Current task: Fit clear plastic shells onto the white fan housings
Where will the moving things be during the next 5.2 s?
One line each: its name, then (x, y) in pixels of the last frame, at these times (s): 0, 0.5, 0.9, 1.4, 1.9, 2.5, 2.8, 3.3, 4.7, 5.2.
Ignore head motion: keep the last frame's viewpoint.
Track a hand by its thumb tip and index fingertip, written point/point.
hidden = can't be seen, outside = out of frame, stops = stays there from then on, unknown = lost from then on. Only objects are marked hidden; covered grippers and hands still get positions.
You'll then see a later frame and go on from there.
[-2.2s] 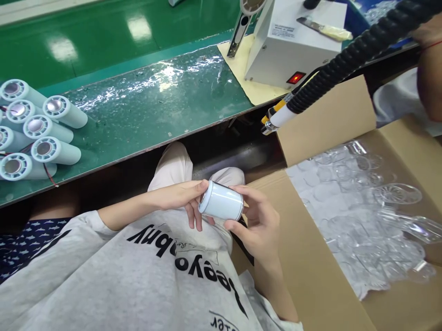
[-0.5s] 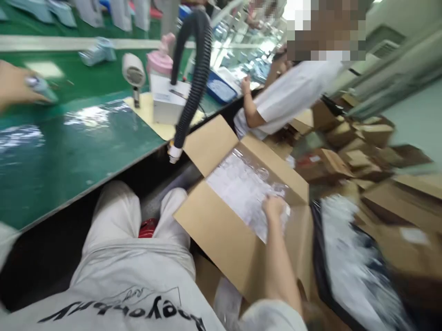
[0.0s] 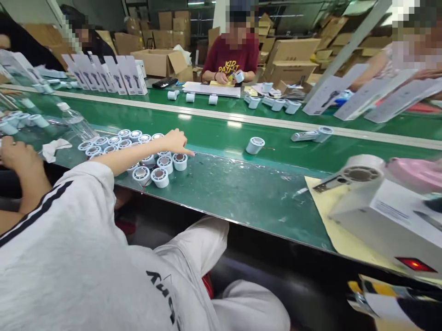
white fan housing: hidden (219, 196) (235, 260) (244, 276) (247, 284) (247, 288) (246, 290) (245, 286) hidden (252, 143)
clear plastic shell: hidden hidden (261, 275) (250, 281) (252, 290) (251, 292) (250, 293) (250, 290) hidden (255, 146)
left hand: (196, 155)/(184, 149) (220, 190)/(220, 195) (244, 271)/(246, 268) (233, 290)/(258, 274) (234, 301)/(269, 281) (231, 302)/(268, 286) (228, 301)/(266, 287) (233, 303)/(263, 281) unknown

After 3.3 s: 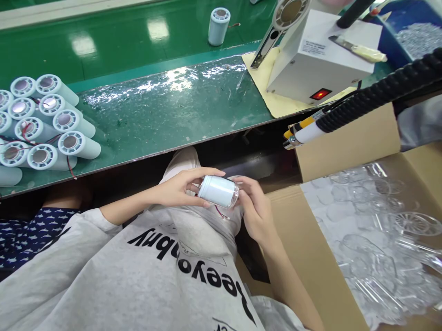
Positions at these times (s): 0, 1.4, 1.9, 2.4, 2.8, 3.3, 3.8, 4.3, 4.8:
white fan housing: (217, 190) hidden (210, 21) stops
white fan housing: hidden hidden hidden (135, 118) (201, 189) (215, 185) (217, 187) (219, 191) (220, 194)
clear plastic shell: (220, 191) hidden (168, 36) stops
clear plastic shell: hidden hidden hidden (256, 187) (231, 171) (221, 187) (224, 189) (224, 192) (223, 195)

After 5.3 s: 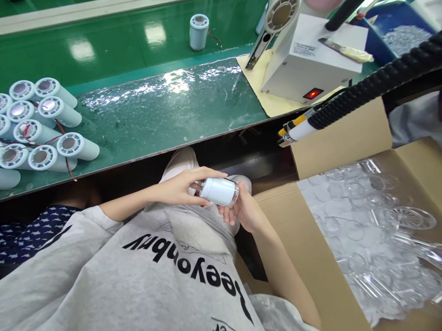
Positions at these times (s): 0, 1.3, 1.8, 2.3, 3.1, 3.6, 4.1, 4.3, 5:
white fan housing: (219, 191) hidden (174, 16) stops
white fan housing: hidden hidden hidden (97, 132) (200, 188) (209, 184) (211, 182) (212, 185) (213, 191)
clear plastic shell: (222, 192) hidden (174, 18) stops
clear plastic shell: hidden hidden hidden hidden (224, 173) (215, 186) (216, 184) (217, 187) (217, 192)
right hand: (238, 178)/(214, 191) (361, 221)/(349, 215) unknown

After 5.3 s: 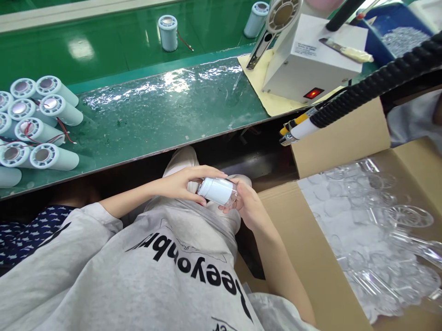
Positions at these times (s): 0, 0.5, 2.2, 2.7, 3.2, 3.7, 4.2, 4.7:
white fan housing: (216, 190) (218, 192) (137, 35) stops
white fan housing: hidden hidden hidden hidden (173, 156) (208, 174) (213, 179) (217, 185)
clear plastic shell: (220, 192) (222, 193) (139, 38) stops
left hand: (208, 208)/(230, 180) (210, 205)/(229, 183) (125, 55)/(112, 45) (84, 87)/(50, 85) (194, 136)/(194, 152) (215, 190)/(219, 166) (213, 193)/(221, 166) (211, 203)/(230, 174)
right hand: (237, 181)/(225, 186) (232, 170)/(213, 199) unknown

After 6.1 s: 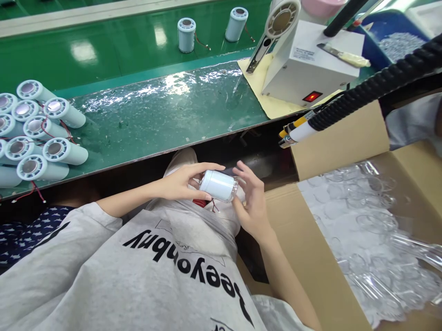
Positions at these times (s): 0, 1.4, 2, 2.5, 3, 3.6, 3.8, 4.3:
white fan housing: (218, 185) (127, 36) (196, 20) stops
white fan housing: hidden hidden hidden (187, 167) (210, 180) (216, 182) (217, 186) (218, 188)
clear plastic shell: (222, 187) (128, 38) (196, 23) stops
left hand: (214, 200)/(227, 171) (151, 55)/(140, 44) (119, 134)/(100, 119) (191, 146)/(197, 162) (215, 195)/(220, 174) (214, 199)/(226, 171) (212, 203)/(230, 172) (211, 204)/(232, 176)

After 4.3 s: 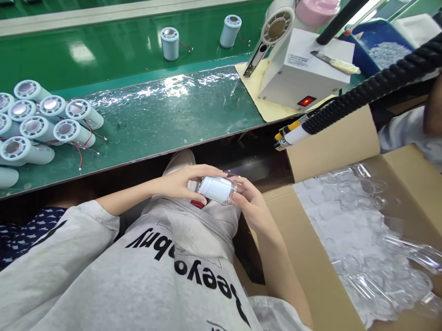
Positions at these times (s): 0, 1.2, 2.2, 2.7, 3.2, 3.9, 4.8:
white fan housing: (215, 189) (218, 186) (161, 92) (134, 47) stops
white fan housing: hidden hidden hidden hidden (132, 92) (199, 187) (213, 182)
clear plastic shell: (220, 190) (221, 188) (162, 94) (135, 50) stops
clear plastic shell: hidden hidden hidden hidden hidden (223, 174) (220, 186)
right hand: (230, 193)/(227, 181) (220, 202)/(225, 182) (353, 182)/(347, 184) unknown

